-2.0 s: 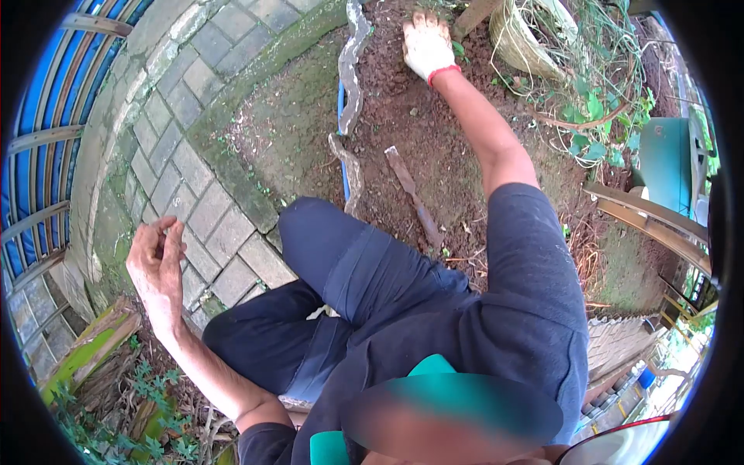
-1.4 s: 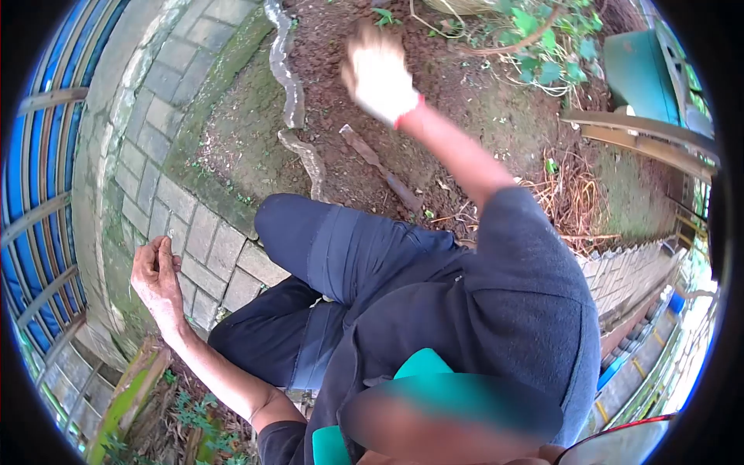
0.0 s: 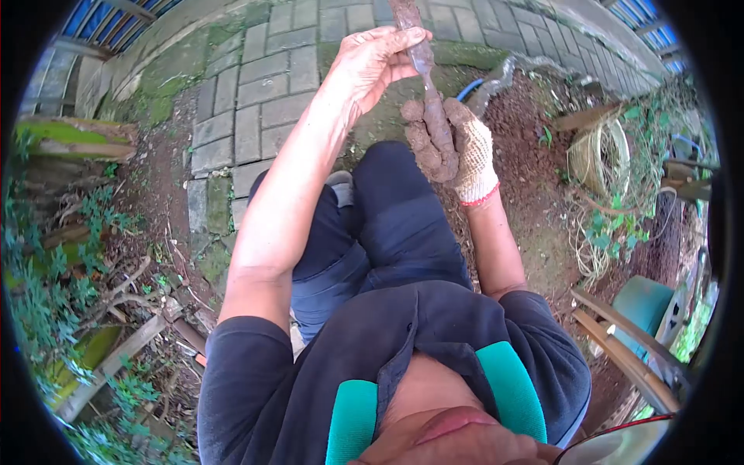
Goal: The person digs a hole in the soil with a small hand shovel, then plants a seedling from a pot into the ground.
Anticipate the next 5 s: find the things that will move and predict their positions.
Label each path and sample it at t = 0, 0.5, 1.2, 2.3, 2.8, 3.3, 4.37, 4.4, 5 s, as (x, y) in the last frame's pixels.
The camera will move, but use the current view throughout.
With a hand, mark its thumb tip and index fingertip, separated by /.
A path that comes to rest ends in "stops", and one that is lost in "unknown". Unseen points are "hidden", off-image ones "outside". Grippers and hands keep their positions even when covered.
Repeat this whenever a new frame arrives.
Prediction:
small narrow hand shovel with a muddy handle: (428, 84) (380, 62) (334, 34) (287, 86) (225, 157) (243, 196) (151, 301) (150, 305) (142, 301)
left hand: (416, 35)/(422, 36) outside/(358, 8) (328, 25)/(342, 37) (270, 72)/(271, 75) (226, 177)/(232, 179) (248, 214)/(248, 214) (150, 325)/(152, 315) (149, 328)/(151, 317) (138, 320)/(147, 309)
right hand: (455, 102)/(413, 110) (371, 93)/(367, 79) (440, 136)/(466, 133) (433, 144)/(439, 147) (368, 129)/(378, 126) (339, 130)/(349, 126) (307, 158)/(316, 149) stops

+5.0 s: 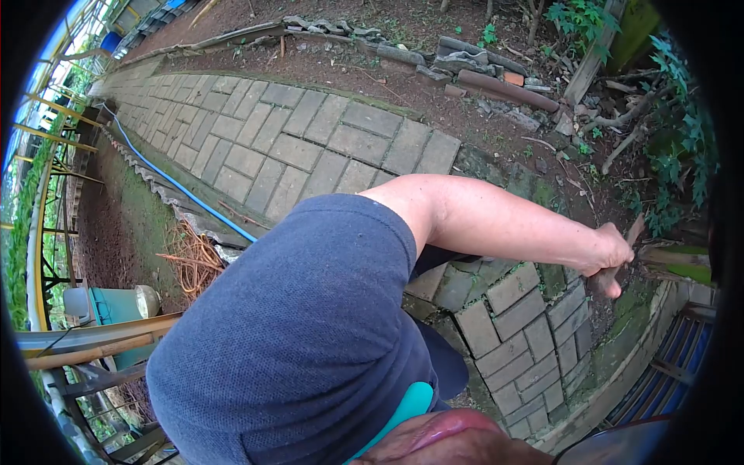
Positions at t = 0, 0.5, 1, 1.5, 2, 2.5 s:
small narrow hand shovel with a muddy handle: (621, 252) (643, 258) (625, 292) (591, 300) (528, 383) (517, 354)
left hand: (629, 254)/(617, 257) (640, 247)/(628, 273) (654, 286)/(637, 298) (611, 307)/(604, 308) (532, 387)/(522, 381) (512, 363)/(509, 354)
right hand: (483, 372)/(478, 378) (424, 408)/(417, 414) (395, 421)/(382, 421) (394, 422)/(383, 422) (389, 418)/(373, 422) (393, 420)/(376, 423)

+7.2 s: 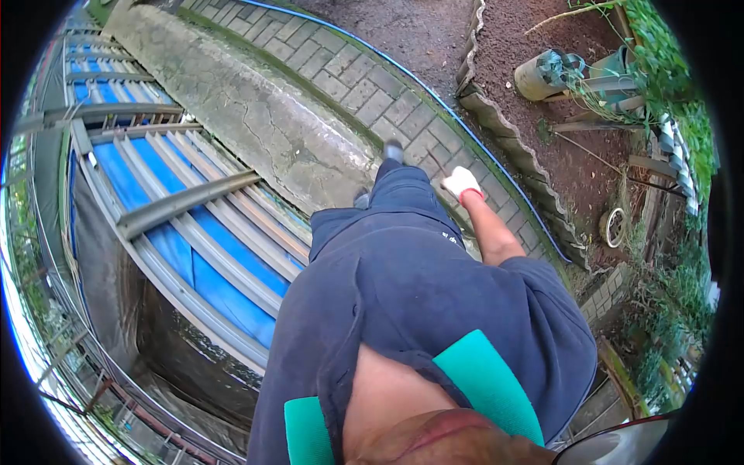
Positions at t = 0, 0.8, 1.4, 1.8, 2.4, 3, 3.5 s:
small narrow hand shovel with a muddy handle: (448, 177) outside outside outside outside outside outside
right hand: (444, 181)/(453, 179) outside outside outside outside stops

